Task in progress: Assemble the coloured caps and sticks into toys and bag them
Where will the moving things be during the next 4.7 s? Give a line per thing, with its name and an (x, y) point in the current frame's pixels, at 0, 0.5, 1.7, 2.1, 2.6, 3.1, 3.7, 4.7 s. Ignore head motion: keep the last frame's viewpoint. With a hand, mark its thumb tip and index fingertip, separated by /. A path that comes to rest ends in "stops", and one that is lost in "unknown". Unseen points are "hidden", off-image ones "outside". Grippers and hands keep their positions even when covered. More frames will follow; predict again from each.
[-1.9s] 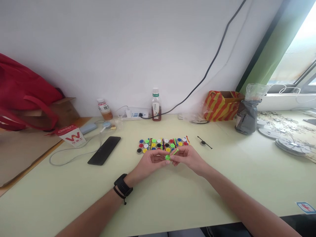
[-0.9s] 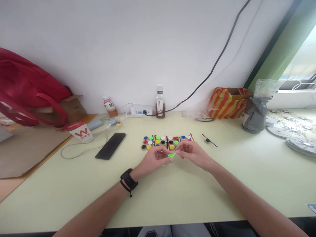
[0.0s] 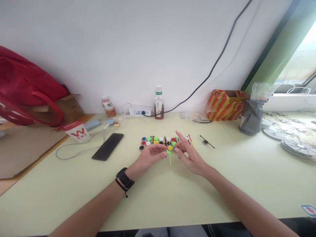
red stick: (190, 139) (190, 139) (190, 139) (190, 139) (190, 139) (192, 141) (197, 134) hidden
left hand: (168, 154)/(167, 149) (168, 156)/(167, 151) (172, 160)/(172, 159) (171, 161)/(172, 160) stops
right hand: (177, 151)/(176, 133) (172, 155)/(177, 160) (202, 144)/(203, 145) (206, 143)/(206, 144) (194, 140)/(192, 142) (194, 140)/(192, 142) (197, 137)/(199, 138) (188, 140)/(189, 142)

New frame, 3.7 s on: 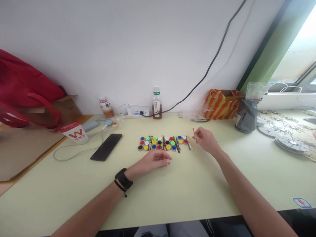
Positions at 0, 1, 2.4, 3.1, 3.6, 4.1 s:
red cap: (185, 138) (185, 138) (185, 138) (185, 138) (170, 166) (170, 166)
red stick: (194, 132) hidden (169, 161) (172, 163) (174, 164) (203, 139)
left hand: (171, 162)/(172, 161) (171, 162)/(171, 161) (165, 161)/(159, 169) (165, 169)/(170, 170) (165, 171)/(171, 167) (160, 155)/(165, 152)
right hand: (195, 136)/(196, 137) (186, 139)/(187, 141) (177, 163)/(171, 157) (176, 165)/(174, 160) (178, 166)/(175, 158) (179, 168)/(179, 167)

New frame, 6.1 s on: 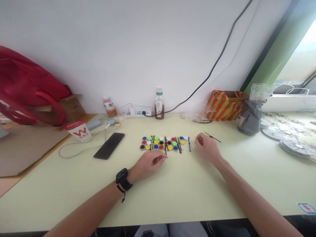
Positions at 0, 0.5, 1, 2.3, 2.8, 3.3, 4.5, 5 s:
yellow cap: (183, 142) (183, 142) (183, 142) (168, 158) (169, 159) (169, 163) (170, 159) (171, 161)
yellow stick: (193, 144) (185, 149) (185, 147) (178, 156) (168, 161) (171, 163) (171, 164) (172, 166)
left hand: (164, 158)/(167, 160) (164, 159)/(167, 161) (165, 159)/(167, 161) (172, 165)/(172, 158) (174, 165)/(177, 158) (171, 167)/(172, 165) (170, 163)/(167, 159) (171, 166)/(169, 160)
right hand: (197, 142)/(197, 144) (191, 147)/(189, 147) (190, 147)/(188, 148) (179, 160)/(176, 159) (175, 162)/(170, 156) (176, 163)/(174, 158) (176, 161)/(184, 167) (175, 163)/(177, 165)

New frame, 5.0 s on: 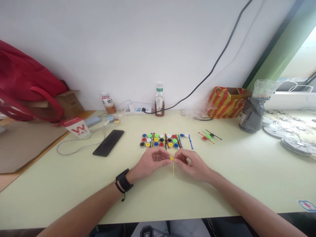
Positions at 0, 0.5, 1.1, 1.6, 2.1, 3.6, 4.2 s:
yellow cap: (172, 159) (170, 157) (172, 159) (202, 132) (202, 140) hidden hidden
yellow stick: (173, 164) (172, 160) (173, 158) (203, 132) (200, 137) hidden hidden
blue stick: (191, 142) (191, 142) (191, 142) (191, 142) (191, 142) (188, 134) (188, 136)
left hand: (171, 163)/(170, 158) (171, 162)/(169, 157) (172, 166)/(171, 158) (171, 159)/(171, 160) (172, 161)/(171, 163) stops
right hand: (176, 161)/(177, 163) (177, 158)/(190, 168) (174, 160)/(175, 162) (202, 136)/(202, 136) (205, 141)/(204, 143) (193, 138)/(189, 137) (192, 138)/(188, 138)

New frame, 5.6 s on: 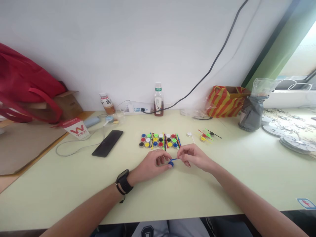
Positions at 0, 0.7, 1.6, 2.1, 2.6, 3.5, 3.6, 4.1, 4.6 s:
blue cap: (171, 164) (170, 162) (171, 162) (170, 161) (170, 162) (171, 162) (172, 163) (179, 160) hidden
blue stick: (174, 159) (169, 152) (171, 160) (168, 161) (170, 161) (172, 163) (173, 164) (177, 159) (200, 145)
left hand: (172, 166)/(172, 161) (169, 156)/(170, 149) (164, 161)/(172, 163) (168, 163)/(172, 159) (164, 152)/(166, 150) (165, 153)/(167, 152) (165, 153)/(168, 152) (165, 153)/(167, 153) (166, 155)/(168, 155)
right hand: (181, 158)/(179, 161) (175, 154)/(174, 160) (176, 158)/(175, 154) (178, 158)/(175, 155) (177, 159)/(189, 169) (177, 163)/(170, 165) (176, 164)/(171, 166) (180, 158)/(178, 160) (204, 144)/(206, 147)

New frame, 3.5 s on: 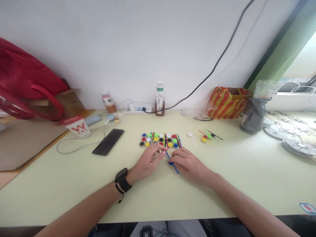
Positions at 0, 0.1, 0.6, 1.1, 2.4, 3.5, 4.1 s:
blue cap: (171, 163) (172, 163) (180, 160) hidden hidden (211, 140) (211, 140)
blue stick: (172, 163) (173, 164) (177, 159) (201, 146) (212, 139) stops
white cap: (190, 134) (190, 134) (190, 134) (190, 134) (192, 145) (171, 162) (171, 162)
white stick: (194, 140) (194, 140) (194, 140) (194, 140) (194, 140) (175, 164) (173, 160)
left hand: (165, 153)/(168, 152) (165, 153)/(168, 152) (165, 153)/(168, 153) (166, 155)/(169, 156) (167, 161)/(170, 160) (172, 167)/(172, 163) (169, 164)/(167, 166)
right hand: (177, 164)/(170, 165) (177, 165)/(172, 167) (181, 159)/(178, 161) (205, 145)/(206, 148) (193, 146)/(193, 148) (179, 166)/(176, 168) (175, 158)/(176, 159)

